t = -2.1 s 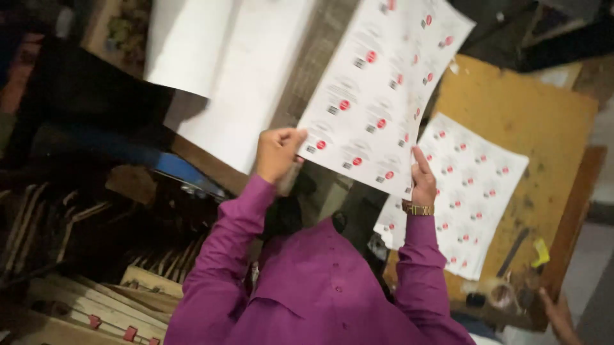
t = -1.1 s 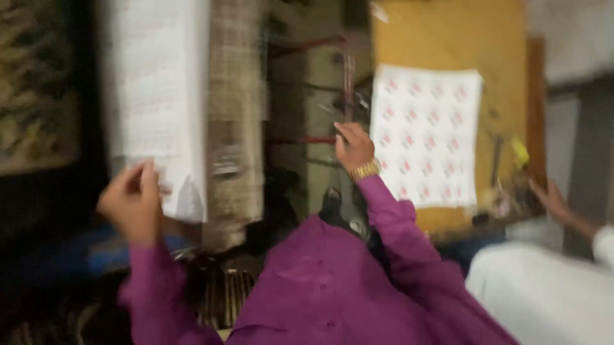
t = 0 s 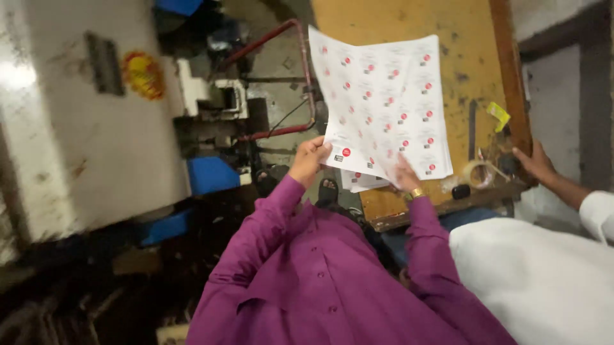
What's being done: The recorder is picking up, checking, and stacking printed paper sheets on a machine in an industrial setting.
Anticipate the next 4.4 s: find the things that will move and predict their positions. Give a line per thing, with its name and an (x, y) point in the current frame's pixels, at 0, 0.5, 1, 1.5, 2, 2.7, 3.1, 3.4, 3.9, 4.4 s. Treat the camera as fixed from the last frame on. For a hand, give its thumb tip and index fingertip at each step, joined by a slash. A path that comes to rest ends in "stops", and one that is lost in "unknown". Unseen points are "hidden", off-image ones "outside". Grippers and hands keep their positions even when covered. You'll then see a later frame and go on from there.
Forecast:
printed label sheet: (369, 107) (215, 58) (154, 70) hidden hidden outside outside hidden hidden hidden
printed label sheet: hidden (380, 124) (380, 124) (380, 124) (389, 121) (323, 111) (188, 56) (180, 53) (335, 82) (359, 127)
left hand: (327, 147)/(334, 140) (148, 143)/(158, 149) (104, 144)/(104, 147) (166, 188)/(173, 183) (351, 187)/(347, 183) (272, 159)/(276, 157) (151, 136)/(158, 145) (125, 122)/(125, 124) (251, 192)/(235, 175) (300, 175)/(302, 176)
right hand: (391, 166)/(396, 151) (276, 111)/(270, 94) (197, 122)/(193, 101) (316, 160)/(326, 137) (345, 163)/(350, 144) (357, 153)/(357, 137) (264, 101)/(261, 87) (236, 98)/(239, 79) (390, 143)/(403, 126) (397, 180)/(404, 171)

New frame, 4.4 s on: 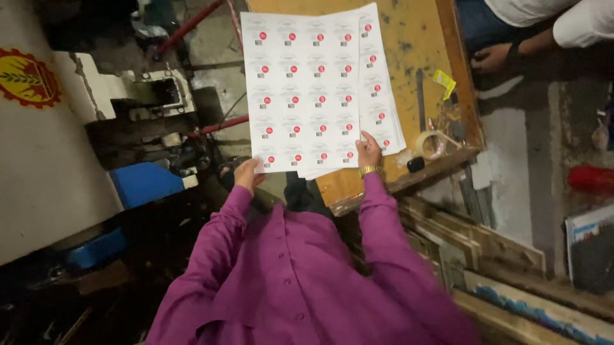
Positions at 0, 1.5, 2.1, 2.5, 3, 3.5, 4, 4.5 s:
printed label sheet: (303, 93) (22, 91) hidden hidden hidden outside outside hidden
printed label sheet: (378, 96) (378, 96) (378, 96) (329, 95) (311, 110) (142, 78) (58, 112) hidden
left hand: (254, 157)/(258, 158) (45, 167)/(42, 172) (145, 196)/(152, 190) (295, 176)/(293, 169) (273, 162)/(277, 151) (89, 198)/(100, 203) (41, 192)/(40, 196) (39, 261)/(54, 256)
right hand: (356, 141)/(362, 130) (128, 126)/(120, 107) (285, 161)/(298, 135) (293, 158)/(297, 135) (363, 159)/(363, 151) (238, 128)/(233, 113) (134, 155)/(124, 138) (282, 174)/(290, 148)

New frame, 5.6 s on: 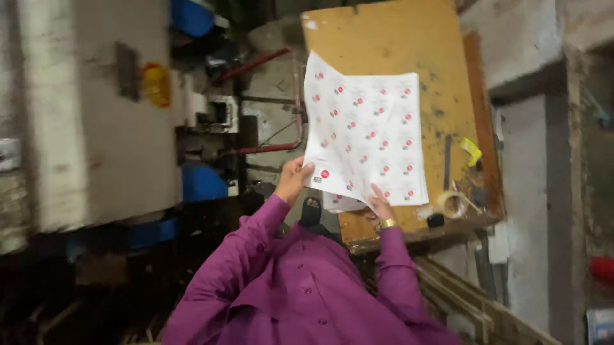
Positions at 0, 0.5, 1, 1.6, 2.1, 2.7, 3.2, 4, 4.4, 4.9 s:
printed label sheet: (350, 134) (220, 62) (149, 78) hidden hidden outside outside hidden hidden hidden
printed label sheet: (405, 144) (405, 144) (405, 144) (405, 144) (378, 148) (301, 113) (175, 64) hidden hidden hidden
left hand: (310, 166)/(316, 159) (154, 142)/(160, 148) (91, 152)/(83, 155) (266, 200)/(267, 196) (354, 196)/(352, 196) (239, 166)/(241, 168) (91, 133)/(92, 136) (175, 128)/(165, 113) (214, 132)/(210, 117) (151, 201)/(146, 183)
right hand: (373, 195)/(372, 186) (269, 123)/(267, 108) (185, 128)/(179, 107) (323, 193)/(335, 167) (356, 186)/(368, 168) (334, 159)/(327, 151) (205, 124)/(207, 103) (321, 164)/(334, 142) (322, 166)/(338, 143) (322, 174)/(335, 147)

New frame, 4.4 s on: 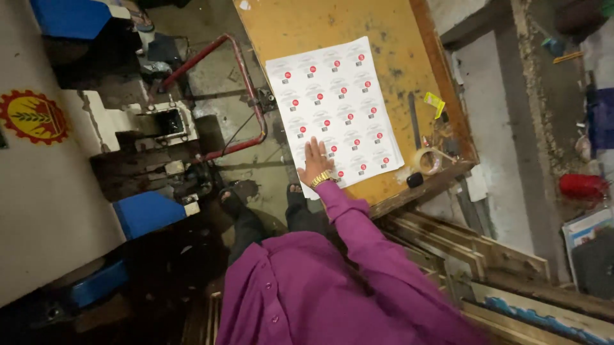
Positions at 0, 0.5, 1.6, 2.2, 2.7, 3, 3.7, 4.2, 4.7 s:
printed label sheet: (333, 113) (333, 113) (333, 113) (342, 131) (353, 136) (323, 153) (29, 218) outside outside
left hand: (174, 190)/(163, 177) (132, 288)/(118, 273) (238, 254)/(230, 227) (319, 193)/(321, 193) (321, 190)/(323, 187) (297, 198)/(297, 185) (77, 228)/(77, 231) (47, 294)/(45, 286) (318, 217)/(317, 213)
right hand: (300, 172)/(308, 143) (302, 178)/(306, 149) (309, 185)/(310, 159) (392, 154)/(422, 143) (385, 175)/(410, 157) (368, 176)/(364, 169) (186, 184)/(180, 163) (277, 183)/(274, 167) (319, 198)/(324, 171)

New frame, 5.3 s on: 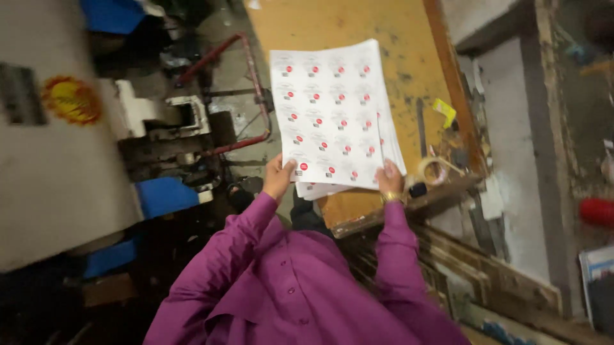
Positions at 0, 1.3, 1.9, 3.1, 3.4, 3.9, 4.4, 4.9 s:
printed label sheet: (328, 117) outside stops
printed label sheet: (389, 125) (389, 125) (389, 125) (75, 85) (5, 114) outside stops
left hand: (293, 161)/(297, 156) (0, 206)/outside (286, 205)/(286, 201) (89, 179)/(101, 180) (49, 165)/(52, 169) outside (277, 207)/(275, 200) (295, 176)/(296, 169)
right hand: (375, 168)/(381, 158) (189, 156)/(178, 141) (291, 188)/(296, 160) (212, 124)/(205, 109) (152, 133)/(151, 114) (240, 164)/(235, 146) (288, 188)/(292, 160) (355, 175)/(366, 162)

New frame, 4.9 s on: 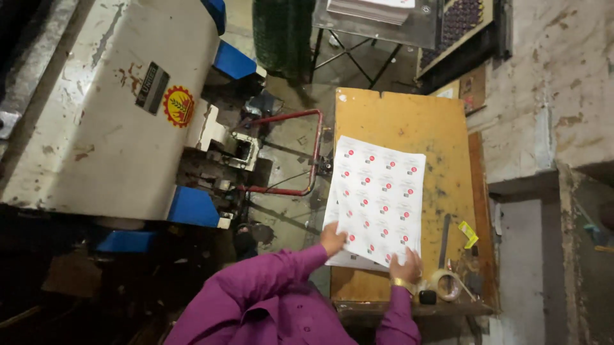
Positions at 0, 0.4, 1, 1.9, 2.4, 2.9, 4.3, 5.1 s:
printed label sheet: (377, 201) (322, 176) (187, 100) hidden hidden (95, 113) (95, 113) hidden
printed label sheet: hidden (388, 202) (388, 202) (388, 202) (388, 200) (340, 191) hidden hidden
printed label sheet: hidden hidden hidden hidden hidden (390, 216) (390, 216) (379, 205)
left hand: (344, 232)/(346, 227) (294, 197)/(296, 193) (155, 144)/(153, 147) (312, 241)/(314, 237) (350, 243)/(348, 244) (299, 208)/(301, 209) (288, 258)/(286, 250) (338, 222)/(341, 221)
right hand: (389, 254)/(402, 245) (354, 226)/(350, 218) (253, 150)/(260, 134) (330, 236)/(348, 216) (366, 240)/(381, 229) (355, 235)/(357, 222) (325, 248)/(343, 226) (399, 270)/(405, 260)

